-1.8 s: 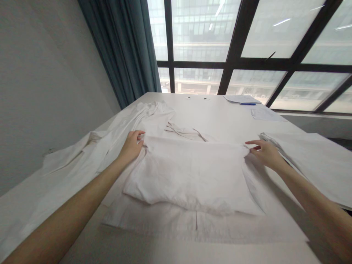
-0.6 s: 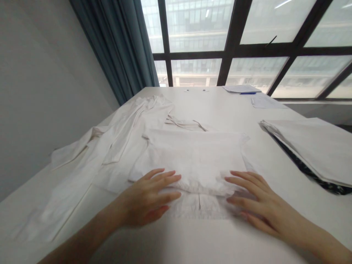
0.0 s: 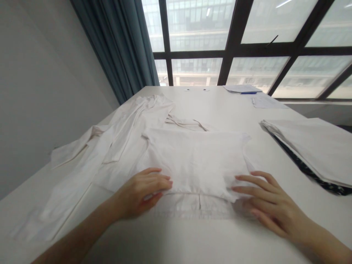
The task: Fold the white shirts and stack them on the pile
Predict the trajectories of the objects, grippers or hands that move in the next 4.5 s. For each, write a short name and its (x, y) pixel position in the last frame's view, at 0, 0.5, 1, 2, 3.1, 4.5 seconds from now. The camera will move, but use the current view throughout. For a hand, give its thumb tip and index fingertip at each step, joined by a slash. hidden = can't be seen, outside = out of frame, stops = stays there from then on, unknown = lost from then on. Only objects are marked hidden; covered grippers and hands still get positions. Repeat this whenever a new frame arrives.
left hand: (159, 190)/(170, 188) (142, 162)/(136, 166) (143, 165)/(137, 174) (146, 169)/(137, 177) (153, 176)/(149, 181) (168, 205)/(173, 193)
right hand: (249, 206)/(242, 204) (249, 174)/(249, 163) unknown

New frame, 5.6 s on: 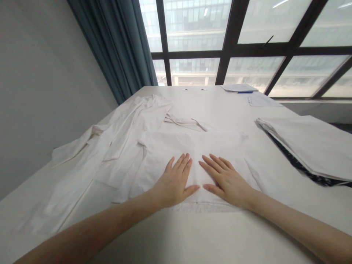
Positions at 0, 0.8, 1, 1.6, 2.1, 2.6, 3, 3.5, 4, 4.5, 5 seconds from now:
left hand: (198, 187)/(193, 162) (174, 146)/(176, 140) (182, 140)/(181, 131) (153, 135)/(154, 132) (146, 132)/(147, 131) (148, 132)/(150, 129) (148, 131)/(150, 130) (147, 133)/(149, 129) (150, 132)/(151, 126) stops
right hand: (204, 187)/(199, 164) (215, 148)/(209, 147) (202, 141)/(199, 134) (237, 135)/(237, 130) (241, 134)/(240, 129) (240, 134)/(240, 127) (244, 133)/(247, 121) (244, 133)/(246, 126) (241, 133)/(241, 133) (241, 133)/(241, 132) (245, 130)/(244, 130)

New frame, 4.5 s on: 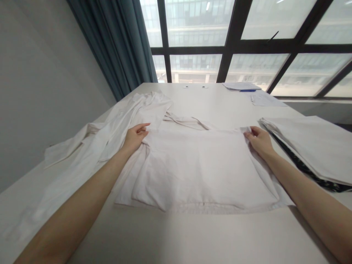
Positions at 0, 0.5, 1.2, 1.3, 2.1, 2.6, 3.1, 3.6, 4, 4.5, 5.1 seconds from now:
left hand: (148, 133)/(149, 125) (149, 133)/(151, 125) (150, 133)/(152, 127) (149, 133)/(152, 128) (149, 132)/(147, 129) (150, 134)/(150, 127) (149, 136)/(152, 129) (185, 140)/(189, 133) (197, 150)/(195, 136) (197, 150)/(193, 135) (179, 148)/(176, 134)
right hand: (244, 133)/(243, 132) (248, 130)/(247, 130) (246, 131)/(248, 125) (245, 130)/(246, 127) (245, 131)/(250, 129) (247, 134)/(245, 125) (249, 136)/(246, 126) (215, 140)/(204, 133) (204, 143)/(197, 135) (205, 144)/(201, 134) (225, 142)/(224, 133)

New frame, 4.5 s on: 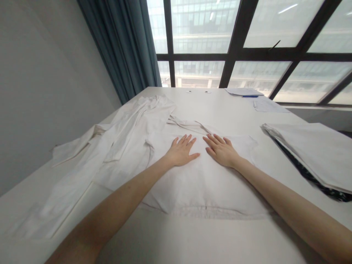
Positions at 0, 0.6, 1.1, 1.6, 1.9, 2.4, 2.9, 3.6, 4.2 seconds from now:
left hand: (200, 154)/(195, 139) (182, 151)/(179, 137) (173, 148)/(168, 135) (199, 173)/(196, 155) (202, 189)/(197, 157) (202, 194)/(198, 156) (203, 205)/(201, 168) (194, 208)/(210, 191) (194, 210)/(210, 198)
right hand: (207, 147)/(204, 138) (227, 146)/(227, 137) (234, 145)/(236, 139) (212, 164)/(206, 151) (210, 168)/(205, 153) (213, 200)/(206, 167) (214, 201)/(206, 169) (224, 188)/(213, 173) (226, 195)/(213, 184)

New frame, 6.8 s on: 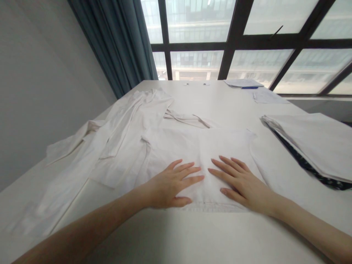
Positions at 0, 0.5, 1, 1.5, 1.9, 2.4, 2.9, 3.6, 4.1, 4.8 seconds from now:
left hand: (189, 201)/(205, 181) (191, 200)/(204, 182) (187, 181)/(192, 164) (188, 167)/(192, 154) (198, 147)/(196, 134) (200, 150)/(197, 134) (185, 143)/(184, 131) (178, 135)/(175, 124) (190, 144)/(192, 133) (189, 143)/(197, 135)
right hand: (221, 190)/(209, 171) (225, 183)/(214, 166) (228, 173)/(221, 160) (227, 162)/(218, 159) (208, 142)/(203, 134) (208, 144)/(204, 135) (222, 136)/(221, 129) (213, 140)/(209, 132) (204, 154)/(196, 142) (204, 188)/(188, 181)

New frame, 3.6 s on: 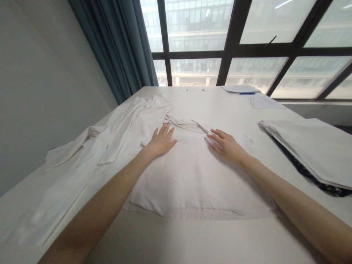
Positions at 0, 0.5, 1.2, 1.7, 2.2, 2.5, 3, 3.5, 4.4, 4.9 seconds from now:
left hand: (177, 140)/(174, 129) (189, 149)/(191, 139) (188, 148)/(195, 140) (202, 156)/(204, 143) (202, 150)/(203, 138) (197, 144)/(198, 136) (200, 171)/(197, 153) (175, 172)/(176, 155) (169, 173)/(170, 155) (146, 152)/(149, 150)
right hand: (212, 145)/(207, 137) (203, 160)/(195, 148) (202, 195)/(186, 187) (200, 221)/(181, 198) (202, 230)/(181, 202) (214, 175)/(204, 175) (211, 172)/(206, 158) (210, 173)/(207, 158) (240, 171)/(236, 154) (257, 159)/(256, 161)

